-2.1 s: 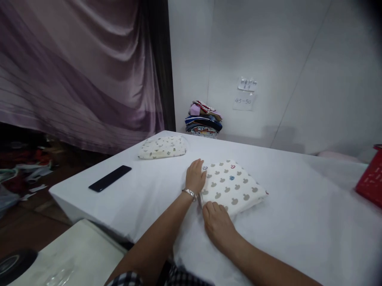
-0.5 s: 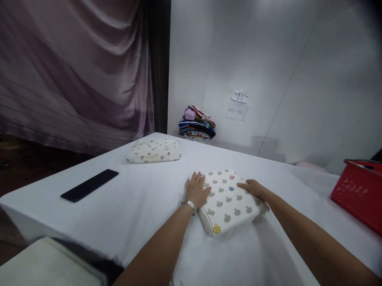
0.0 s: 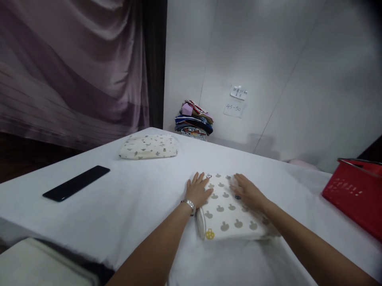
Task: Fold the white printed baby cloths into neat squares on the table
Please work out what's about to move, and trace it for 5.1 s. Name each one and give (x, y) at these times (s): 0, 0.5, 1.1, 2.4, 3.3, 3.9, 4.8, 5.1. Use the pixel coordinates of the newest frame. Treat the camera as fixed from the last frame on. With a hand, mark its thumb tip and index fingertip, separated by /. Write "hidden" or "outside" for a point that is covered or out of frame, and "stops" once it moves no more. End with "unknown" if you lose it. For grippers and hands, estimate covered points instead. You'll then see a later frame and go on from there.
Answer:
white mushroom-print baby cloth: (232, 207) (230, 207) (235, 199) (243, 201) (234, 200) (234, 202) (245, 202) (246, 197)
left hand: (212, 189)/(209, 179) (211, 190)/(208, 179) (212, 193)/(211, 181) (222, 198)/(220, 187) (220, 205)/(220, 193) (213, 181)/(202, 172) (214, 182)/(216, 176) (214, 174)/(215, 167)
right hand: (234, 188)/(234, 177) (231, 180)/(230, 173) (246, 180)/(248, 185) (206, 260)/(202, 218) (251, 198)/(246, 191) (244, 175)/(249, 175) (264, 178)/(252, 158) (272, 172)/(261, 153)

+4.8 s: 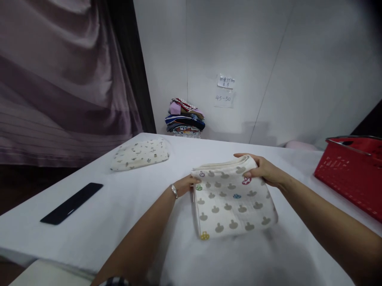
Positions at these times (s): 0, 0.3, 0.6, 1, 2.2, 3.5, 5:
white mushroom-print baby cloth: (232, 199) (232, 194) (228, 140) (220, 185) (221, 185) (222, 185) (213, 193)
left hand: (202, 182)/(206, 176) (201, 176)/(203, 168) (198, 143)/(195, 131) (194, 205)/(203, 201) (210, 208)/(212, 205) (197, 190)/(193, 196) (197, 194)/(194, 199)
right hand: (244, 175)/(235, 155) (252, 168)/(244, 149) (256, 148)/(256, 130) (250, 205)/(244, 195) (250, 205)/(242, 200) (223, 207)/(220, 193) (194, 178)/(196, 178)

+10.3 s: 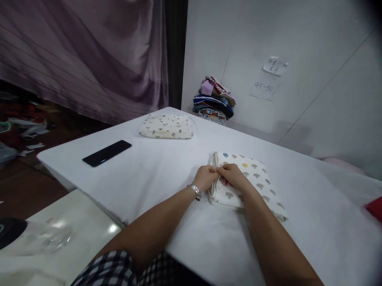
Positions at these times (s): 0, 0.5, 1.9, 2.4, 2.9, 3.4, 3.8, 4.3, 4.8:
left hand: (218, 173)/(217, 176) (213, 171)/(212, 173) (216, 176)/(218, 181) (214, 172)/(211, 173) (213, 174)/(212, 174) (214, 172)/(215, 172) (210, 171)/(210, 168) (213, 173)/(212, 174) (215, 174)/(213, 177)

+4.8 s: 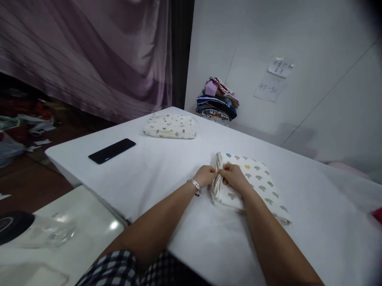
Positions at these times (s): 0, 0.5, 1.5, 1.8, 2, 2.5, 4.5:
white mushroom-print baby cloth: (249, 184) (250, 185) (250, 185) (248, 184) (248, 185) (244, 185) (241, 189)
right hand: (220, 171)/(221, 174) (219, 172)/(221, 175) (217, 173)/(219, 175) (221, 176)/(218, 174) (225, 178)/(218, 174) (225, 182)/(222, 176) (215, 157)/(216, 154)

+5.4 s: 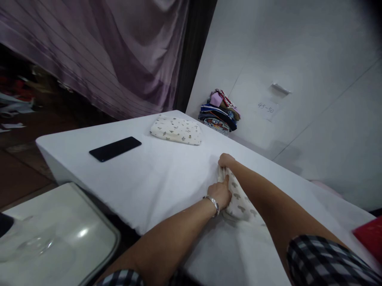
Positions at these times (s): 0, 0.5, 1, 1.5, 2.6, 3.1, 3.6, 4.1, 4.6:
white mushroom-print baby cloth: (240, 199) (241, 198) (245, 195) (249, 196) (250, 194) (254, 198) (250, 199) (253, 204) (256, 203)
left hand: (227, 192)/(226, 178) (227, 192)/(226, 188) (227, 192)/(226, 189) (227, 189)/(224, 191) (252, 207)/(247, 193) (239, 192)/(232, 180) unknown
right hand: (217, 163)/(221, 162) (216, 159)/(218, 159) (221, 175)/(220, 167) (224, 178)/(223, 169) (250, 197)/(248, 187) (278, 202)/(276, 196) (276, 214)/(274, 201) (272, 222)/(263, 203) (250, 235)/(242, 210)

